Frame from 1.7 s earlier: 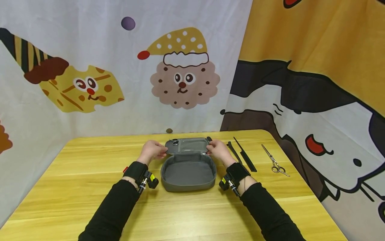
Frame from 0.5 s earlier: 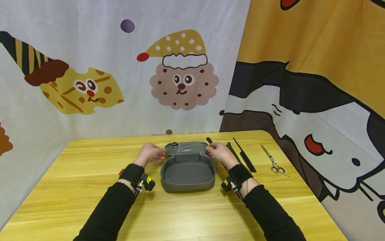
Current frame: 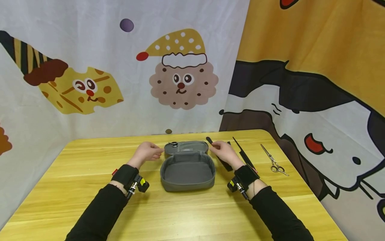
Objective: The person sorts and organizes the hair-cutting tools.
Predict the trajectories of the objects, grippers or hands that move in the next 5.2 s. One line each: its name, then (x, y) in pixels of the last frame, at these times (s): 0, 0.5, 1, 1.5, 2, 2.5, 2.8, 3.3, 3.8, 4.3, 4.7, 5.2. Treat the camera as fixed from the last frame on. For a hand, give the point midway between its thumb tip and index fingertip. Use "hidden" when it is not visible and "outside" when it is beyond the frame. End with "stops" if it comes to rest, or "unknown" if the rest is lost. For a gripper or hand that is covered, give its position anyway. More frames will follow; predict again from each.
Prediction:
silver hair-cutting scissors: (273, 161) (273, 161) (273, 161) (273, 161) (273, 161) (273, 161) (273, 161) (263, 149) (263, 149) (262, 148) (255, 145) (236, 130)
left hand: (163, 151) (163, 153) (160, 152) (167, 153) (175, 158) (184, 164) (188, 165) (194, 168) (201, 168) (204, 168) (208, 167) (213, 163)
right hand: (212, 146) (224, 147) (242, 148) (259, 149) (268, 152) (272, 154) (272, 158) (272, 161) (275, 159) (274, 160) (269, 152) (250, 139)

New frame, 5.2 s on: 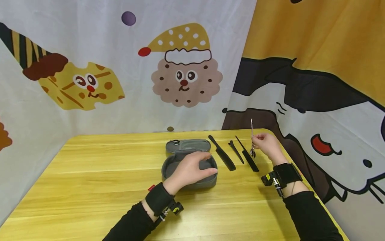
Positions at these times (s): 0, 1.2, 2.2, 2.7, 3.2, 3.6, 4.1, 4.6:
silver hair-cutting scissors: (253, 141) (230, 124) (217, 131) (215, 134) (213, 135) (209, 135) (199, 135) (188, 138)
left hand: (216, 163) (211, 148) (205, 143) (201, 143) (197, 143) (193, 142) (183, 142) (174, 143)
right hand: (254, 139) (232, 123) (219, 130) (218, 132) (217, 133) (218, 134) (218, 137) (220, 140)

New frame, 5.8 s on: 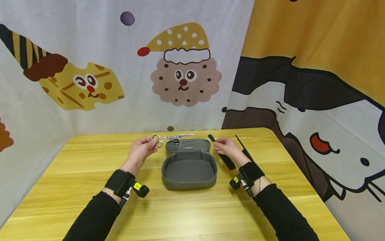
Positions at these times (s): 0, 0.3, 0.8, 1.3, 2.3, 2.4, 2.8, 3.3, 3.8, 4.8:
silver hair-cutting scissors: (169, 138) (167, 138) (163, 141) (161, 143) (157, 145) (157, 145) (155, 145) (158, 144) (164, 144) (177, 144)
left hand: (156, 142) (154, 142) (150, 144) (148, 145) (144, 146) (144, 146) (143, 145) (145, 146) (151, 146) (163, 147)
right hand: (217, 142) (215, 143) (211, 144) (209, 144) (211, 143) (211, 143) (210, 141) stops

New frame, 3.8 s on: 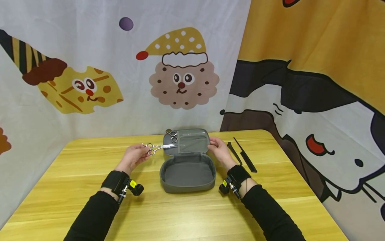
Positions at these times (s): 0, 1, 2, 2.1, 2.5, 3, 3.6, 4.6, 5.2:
silver hair-cutting scissors: (162, 147) (175, 147) (182, 147) stops
left hand: (150, 149) (162, 149) (167, 146) (167, 146) (168, 147) (160, 142) (164, 148) stops

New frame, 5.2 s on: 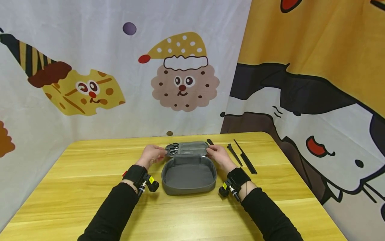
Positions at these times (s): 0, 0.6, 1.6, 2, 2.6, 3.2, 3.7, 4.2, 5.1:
left hand: (167, 152) (167, 152) (165, 150) (161, 148) (162, 147) (166, 151) (172, 156) (180, 165) (190, 167)
right hand: (209, 148) (209, 149) (211, 148) (215, 147) (230, 145) (239, 149) (232, 158) (228, 160) (219, 150)

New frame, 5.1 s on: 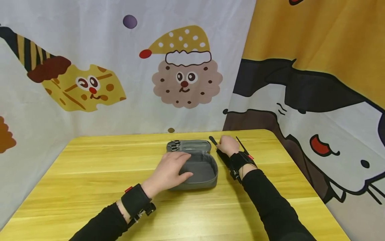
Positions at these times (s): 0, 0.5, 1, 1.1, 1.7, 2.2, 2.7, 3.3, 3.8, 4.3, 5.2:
wide black handled comb: (220, 151) (219, 152) (217, 148) (217, 148) (220, 149) (224, 145) (214, 140) (198, 143) (193, 150) (190, 150) (189, 150)
left hand: (192, 166) (202, 161) (206, 161) (206, 161) (206, 161) (205, 151) (197, 142) (193, 142) (191, 148) (188, 150) (171, 154)
right hand: (221, 148) (219, 149) (220, 147) (220, 147) (220, 147) (222, 142) (213, 139) (200, 145) (194, 151) (193, 149) (216, 141)

